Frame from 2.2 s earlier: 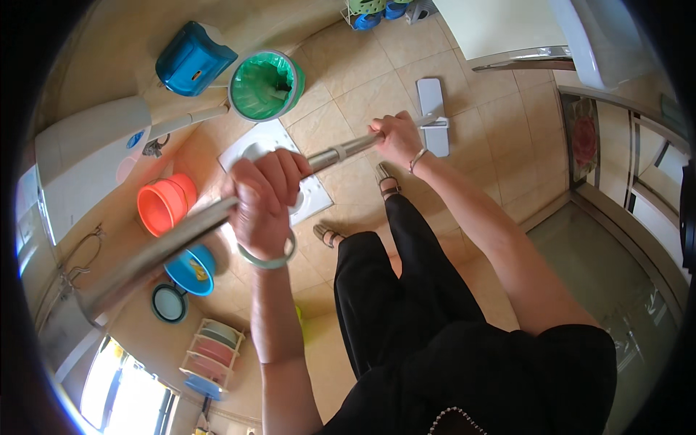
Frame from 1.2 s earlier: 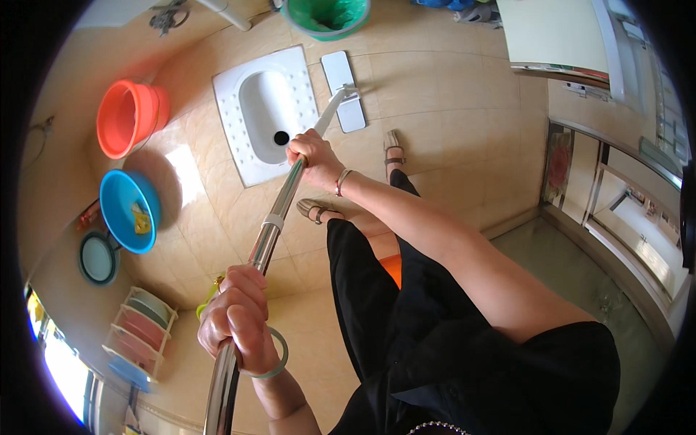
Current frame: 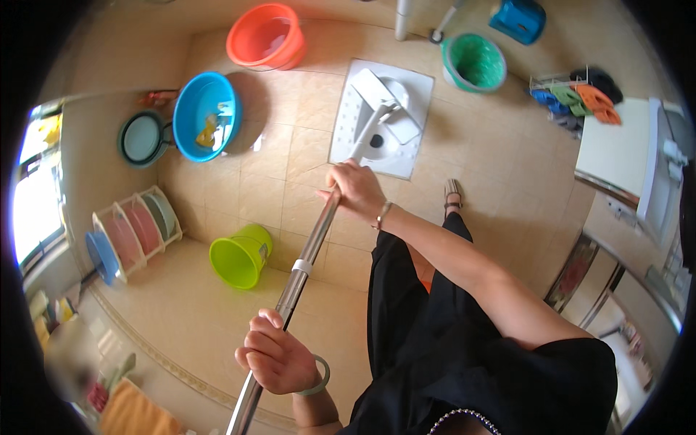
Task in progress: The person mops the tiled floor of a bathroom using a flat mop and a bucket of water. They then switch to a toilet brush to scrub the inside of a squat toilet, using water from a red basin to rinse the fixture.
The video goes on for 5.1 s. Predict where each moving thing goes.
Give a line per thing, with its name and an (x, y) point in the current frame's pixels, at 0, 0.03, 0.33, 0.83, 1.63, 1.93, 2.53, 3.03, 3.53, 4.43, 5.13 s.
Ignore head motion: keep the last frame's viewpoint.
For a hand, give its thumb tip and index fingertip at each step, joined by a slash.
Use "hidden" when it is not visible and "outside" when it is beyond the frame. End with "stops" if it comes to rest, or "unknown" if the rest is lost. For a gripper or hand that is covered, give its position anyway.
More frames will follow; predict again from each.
flat mop with metal handle: (316, 239) (307, 245) (247, 272) (240, 210) (198, 165) (187, 170) (151, 173) (159, 172) (169, 144) (154, 88) (183, 66)
left hand: (248, 350)/(271, 368) (236, 357)/(262, 373) (200, 389)/(228, 395) (235, 312)/(238, 293) (157, 321)/(165, 315) (159, 324)/(165, 317) (92, 234)/(108, 225) (196, 120)/(196, 122) (202, 109)/(210, 103) (135, 85)/(141, 96) (172, 53)/(175, 62)
right hand: (320, 192)/(337, 188) (316, 197)/(332, 191) (259, 216)/(272, 203) (247, 178)/(249, 175) (199, 213)/(202, 211) (190, 141)/(192, 134) (158, 144)/(155, 159) (145, 176)/(145, 191) (151, 135)/(150, 143) (178, 74)/(173, 83) (207, 54)/(204, 60)

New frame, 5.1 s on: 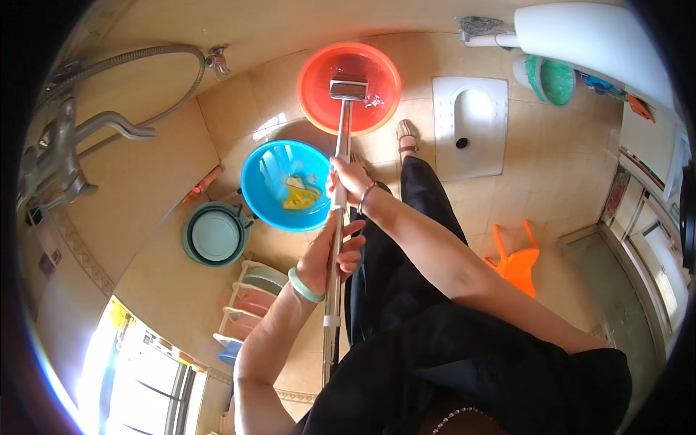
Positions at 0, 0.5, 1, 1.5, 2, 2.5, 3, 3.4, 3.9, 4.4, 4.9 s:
flat mop with metal handle: (338, 207) (337, 188) (333, 185) (332, 185) (330, 195) (330, 183) (330, 192) (337, 199) (327, 206) (323, 203) (327, 199)
left hand: (332, 211)/(358, 228) (323, 229)/(341, 245) (317, 216)/(335, 229) (317, 220)/(343, 221) (309, 222)/(340, 222) (302, 218)/(333, 235) (307, 223)/(340, 223) (309, 229)/(341, 228) (305, 244)/(336, 244) (293, 242)/(327, 255) (304, 246)/(339, 246)
right hand: (328, 159)/(332, 169) (338, 114)/(340, 119) (323, 173)/(324, 187) (329, 136)/(330, 146) (332, 135)/(332, 145) (318, 185)/(319, 202) (331, 133)/(330, 140) (339, 118)/(339, 127) (326, 155)/(325, 167) (311, 204)/(310, 220) (325, 147)/(324, 158)

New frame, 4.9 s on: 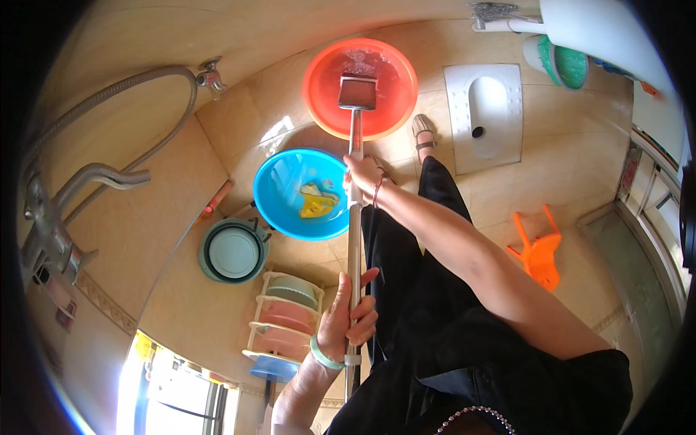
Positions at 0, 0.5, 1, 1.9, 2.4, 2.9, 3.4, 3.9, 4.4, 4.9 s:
flat mop with metal handle: (355, 217) (360, 217) (352, 224) (361, 211) (352, 230) (349, 230) (351, 215) (350, 232) (349, 275) (347, 318)
left hand: (339, 278)/(376, 272) (340, 278)/(376, 268) (327, 270)/(354, 296) (339, 279)/(375, 271) (332, 272)/(369, 276) (330, 270)/(368, 268) (336, 278)/(370, 275) (331, 274)/(367, 270) (333, 320)/(361, 317) (338, 408)/(360, 392)
right hand: (342, 156)/(343, 168) (351, 122)/(351, 131) (338, 222)/(338, 241) (351, 118)/(353, 125) (341, 200)/(343, 216) (339, 193)/(340, 210) (345, 134)/(346, 140) (340, 172)/(342, 186) (337, 244)/(335, 256) (336, 235)/(337, 246)

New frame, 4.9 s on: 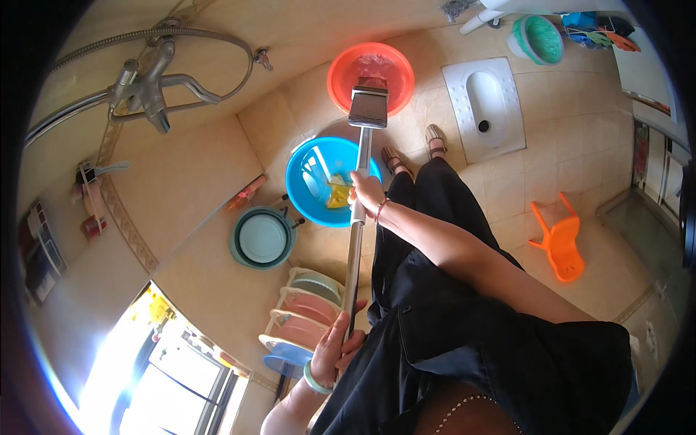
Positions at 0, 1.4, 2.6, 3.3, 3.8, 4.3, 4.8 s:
flat mop with metal handle: (357, 228) (324, 240) (324, 231) (335, 220) (326, 254) (323, 239) (327, 235)
left hand: (339, 315)/(364, 305) (362, 299)/(352, 283) (338, 192)/(354, 179) (336, 292)/(365, 303) (302, 389)/(340, 397) (310, 268)/(313, 249) (320, 300)/(343, 312)
right hand: (352, 171)/(353, 183) (350, 133)/(347, 147) (338, 141)/(334, 154) (341, 126)/(343, 133) (338, 126)/(339, 133) (333, 144)/(335, 150) (334, 129)/(336, 138)

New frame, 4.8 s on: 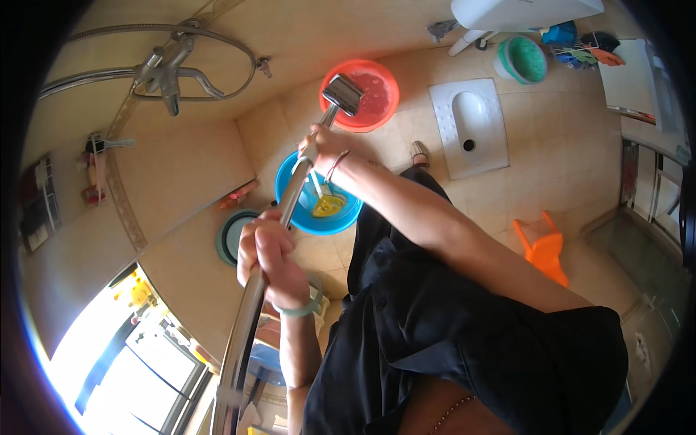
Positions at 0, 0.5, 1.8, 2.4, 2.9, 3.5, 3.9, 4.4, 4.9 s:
flat mop with metal handle: (288, 203) (274, 213) (278, 197) (268, 212) (263, 211) (259, 212) (263, 133) (336, 13) (383, 2)
left hand: (261, 225)/(280, 244) (215, 242)/(238, 245) (280, 179)/(287, 197) (288, 167)/(298, 179) (251, 186)/(265, 188) (209, 230)/(221, 217) (191, 97)/(211, 124) (441, 5)/(432, 7) outside
right hand: (309, 126)/(311, 133) (314, 122)/(314, 128) (312, 125)/(310, 130) (306, 134)/(299, 142) (304, 130)/(300, 136) (306, 121)/(300, 126) (372, 68)/(354, 71) (418, 37)/(408, 38) (424, 25)/(419, 26)

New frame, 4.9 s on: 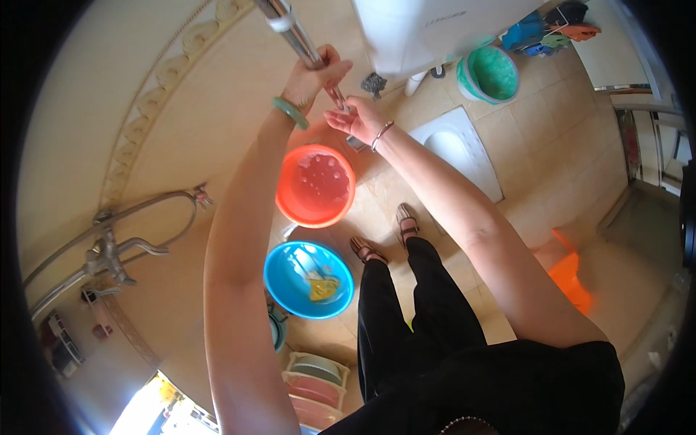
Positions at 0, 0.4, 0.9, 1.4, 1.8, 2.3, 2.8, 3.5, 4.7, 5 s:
flat mop with metal handle: (313, 62) (372, 78) (373, 132) (373, 132) (373, 132) (373, 132) (373, 132) (373, 132) (373, 132) hidden
red plastic basin: (315, 185) (315, 185) (315, 185) (319, 185) (322, 193) (352, 208) (380, 219) stops
toilet brush with grey handle: (439, 70) (439, 70) (439, 70) (439, 70) (439, 70) (439, 70) (439, 70) (439, 70) (451, 167) (438, 198)
left hand: (349, 61)/(334, 67) (359, 52)/(346, 44) (316, 109)/(316, 101) (332, 214)/(339, 214) (323, 223)/(329, 218) (355, 233)/(357, 235) (380, 244)/(381, 245) (442, 142)/(448, 135) (401, 175)/(400, 172) (358, 199)/(353, 197)
right hand: (344, 98)/(341, 100) (348, 89)/(351, 83) (376, 117)/(373, 115) (364, 178)/(359, 185) (365, 185)/(356, 195) (400, 209)/(390, 216) (429, 227)/(420, 233) (470, 112)/(457, 114) (454, 185)/(452, 182) (432, 217)/(437, 219)

